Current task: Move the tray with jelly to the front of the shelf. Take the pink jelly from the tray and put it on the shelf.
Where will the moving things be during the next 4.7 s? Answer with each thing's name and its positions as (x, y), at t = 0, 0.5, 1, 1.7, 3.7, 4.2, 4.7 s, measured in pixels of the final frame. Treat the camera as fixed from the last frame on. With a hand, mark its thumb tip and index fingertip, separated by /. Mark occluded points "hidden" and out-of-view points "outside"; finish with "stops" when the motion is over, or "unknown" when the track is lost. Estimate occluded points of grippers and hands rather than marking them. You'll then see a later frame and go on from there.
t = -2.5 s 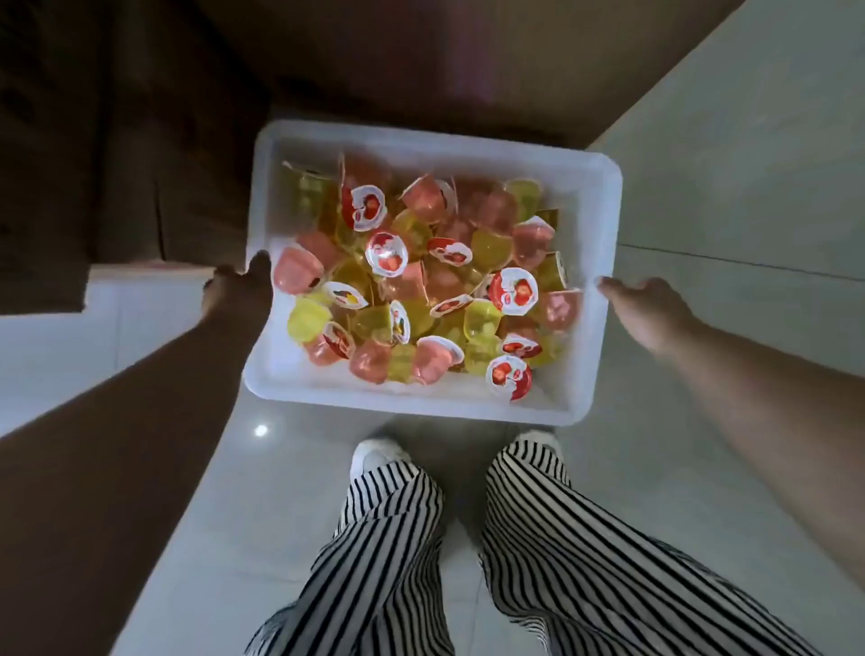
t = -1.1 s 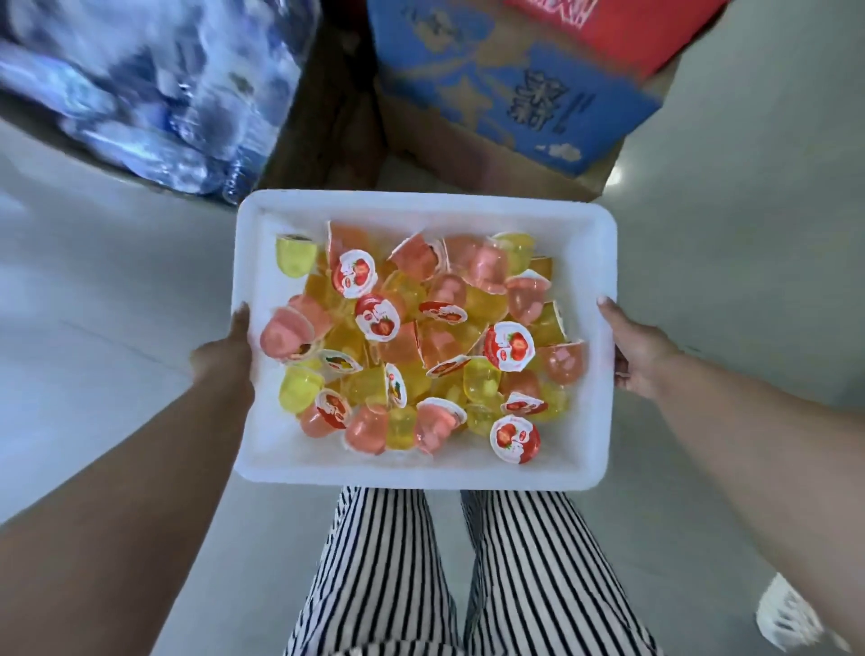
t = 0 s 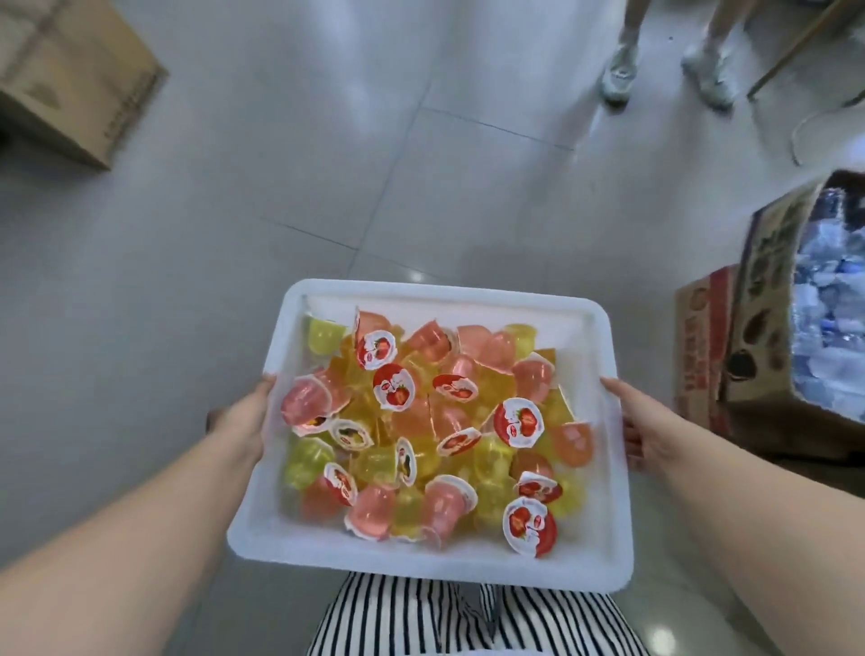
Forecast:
white plastic tray of jelly cups: (435, 430) (267, 281) (219, 144) (31, 17) outside stops
pink jelly cup: (307, 400) (114, 308) (92, 202) outside outside outside outside
pink jelly cup: (393, 388) (204, 260) (149, 145) outside outside outside outside
pink jelly cup: (411, 419) (242, 284) (192, 160) (6, 27) outside stops
pink jelly cup: (453, 427) (288, 275) (228, 137) (45, 13) outside stops
pink jelly cup: (377, 349) (187, 252) (130, 166) outside outside outside outside
pink jelly cup: (457, 380) (275, 240) (201, 120) (27, 3) outside stops
pink jelly cup: (495, 350) (299, 199) (201, 78) outside outside stops
pink jelly cup: (532, 377) (345, 206) (245, 69) outside outside stops
right hand: (598, 375)/(592, 415) (378, 161)/(392, 182) outside/(272, 17) outside outside outside outside

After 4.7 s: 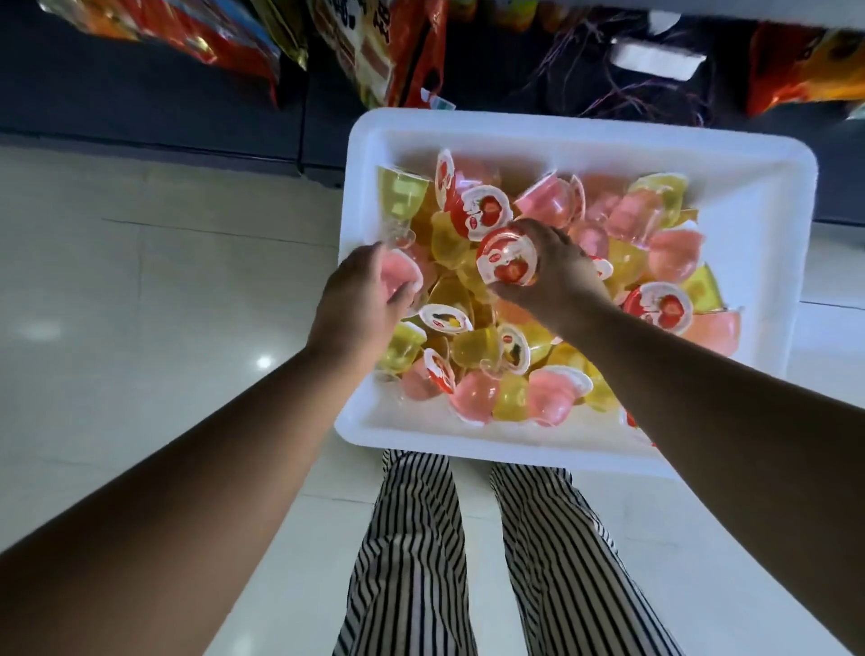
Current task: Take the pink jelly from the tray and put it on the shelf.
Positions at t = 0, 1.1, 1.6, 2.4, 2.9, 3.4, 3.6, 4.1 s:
pink jelly cup: (397, 273) (452, 178) hidden hidden hidden hidden hidden hidden
pink jelly cup: (507, 258) (756, 162) hidden hidden hidden hidden hidden hidden
left hand: (415, 273)/(389, 239) (427, 122)/(454, 135) unknown
right hand: (489, 279)/(515, 210) (739, 97)/(671, 102) unknown

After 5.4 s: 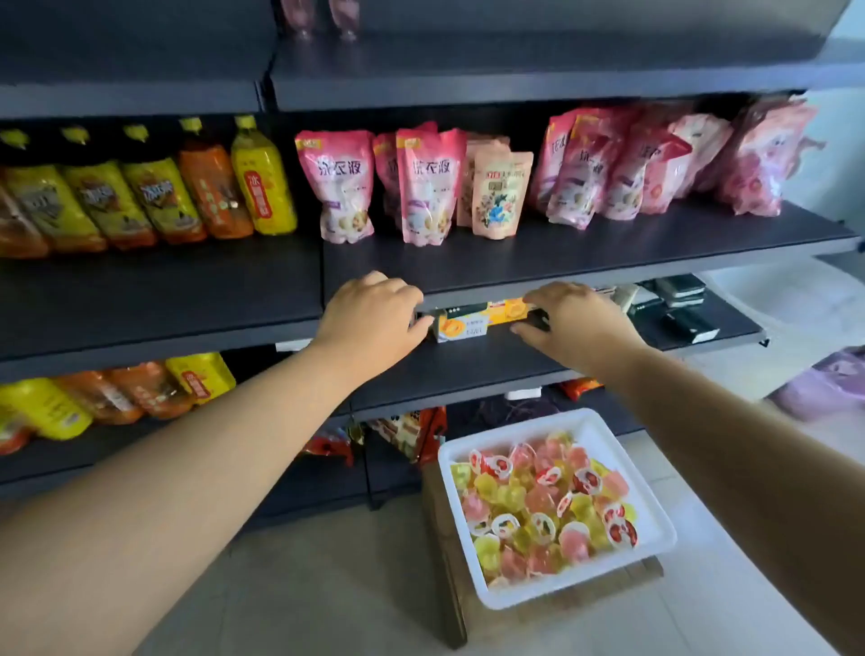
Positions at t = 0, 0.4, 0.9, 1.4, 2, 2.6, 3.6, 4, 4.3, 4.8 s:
pink jelly cup: (539, 499) (539, 499) (539, 499) (539, 499) (507, 502) (530, 404) outside (379, 8) (398, 17) (399, 6)
pink jelly cup: (554, 506) (554, 506) (554, 506) (554, 506) (551, 502) (559, 395) (457, 9) outside (458, 13) (448, 13)
left hand: (433, 306)/(419, 288) (485, 450)/(468, 444) (533, 517)/(516, 515) (544, 510)/(522, 486) (518, 502)/(502, 501) (531, 405)/(530, 396) outside (391, 4)/outside (410, 7)/(389, 7) (412, 6)/(388, 14)
right hand: (510, 318)/(518, 290) (566, 449)/(568, 437) (572, 490)/(575, 490) (562, 503)/(555, 491) (548, 510)/(551, 497) (561, 400)/(559, 392) (445, 10)/outside outside (450, 13)/(452, 0) (444, 24)/(461, 17)

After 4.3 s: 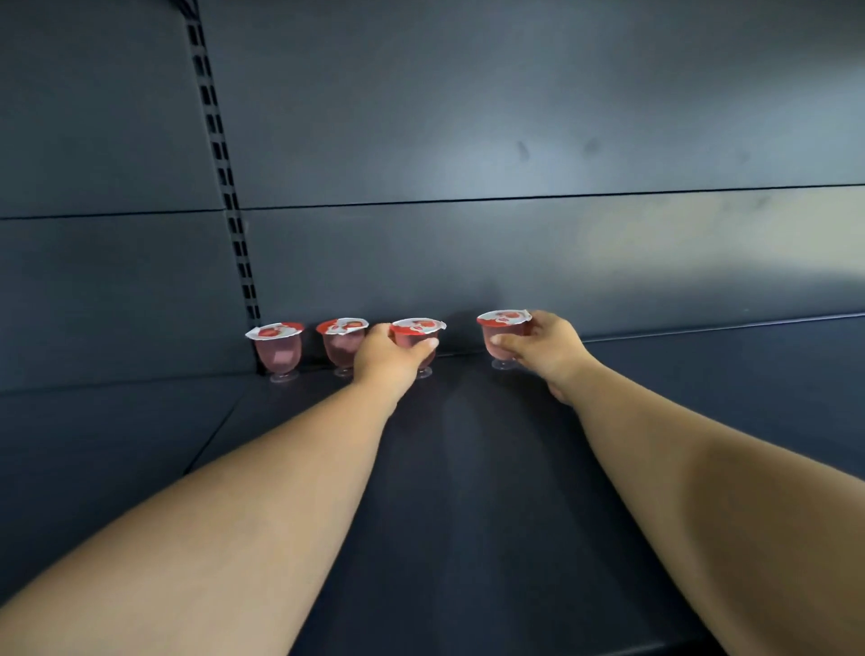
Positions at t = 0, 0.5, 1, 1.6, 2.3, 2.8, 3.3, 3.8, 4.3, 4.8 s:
left hand: (434, 335)/(407, 328) (436, 337)/(405, 339) outside outside outside outside outside outside unknown
right hand: (493, 341)/(495, 322) (483, 351)/(507, 332) outside outside outside outside outside outside unknown

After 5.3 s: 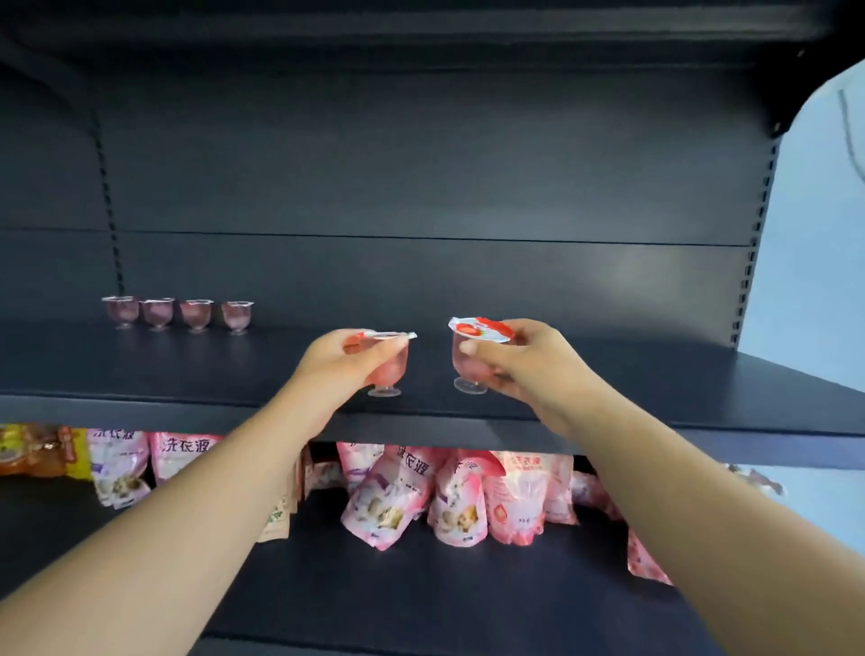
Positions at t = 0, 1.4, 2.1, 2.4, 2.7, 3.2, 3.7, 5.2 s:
pink jelly cup: (385, 360) (278, 315) stops
pink jelly cup: (477, 352) (324, 314) stops
left hand: (407, 335)/(406, 338) (290, 312)/(277, 314) (320, 442)/(319, 420) outside outside outside outside outside
right hand: (455, 346)/(464, 339) (313, 318)/(319, 319) (386, 434)/(383, 395) outside outside outside outside outside

